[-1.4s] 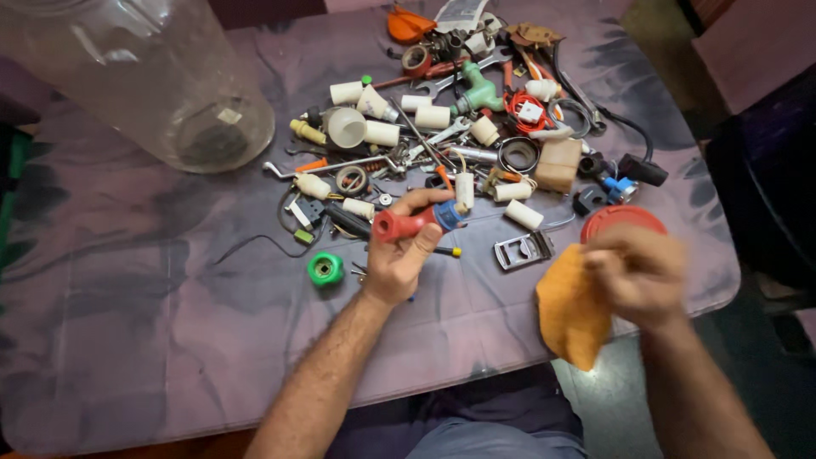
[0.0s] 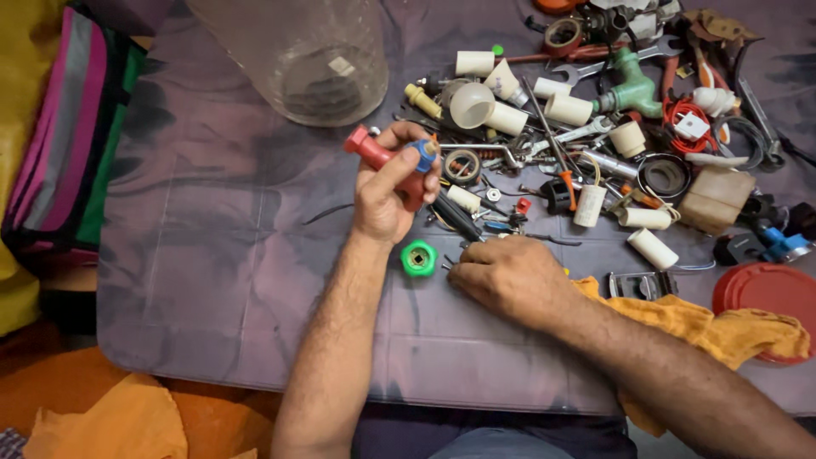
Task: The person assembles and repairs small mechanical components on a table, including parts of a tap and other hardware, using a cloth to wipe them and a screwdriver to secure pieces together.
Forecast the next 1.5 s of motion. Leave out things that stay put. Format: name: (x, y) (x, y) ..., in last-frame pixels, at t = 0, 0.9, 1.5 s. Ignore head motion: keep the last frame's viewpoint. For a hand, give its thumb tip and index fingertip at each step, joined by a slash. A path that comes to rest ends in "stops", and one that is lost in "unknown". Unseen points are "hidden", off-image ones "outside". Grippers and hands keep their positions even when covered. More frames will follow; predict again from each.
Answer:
right hand: (459, 288)/(458, 279) (495, 239)/(499, 232) (490, 237)/(487, 224)

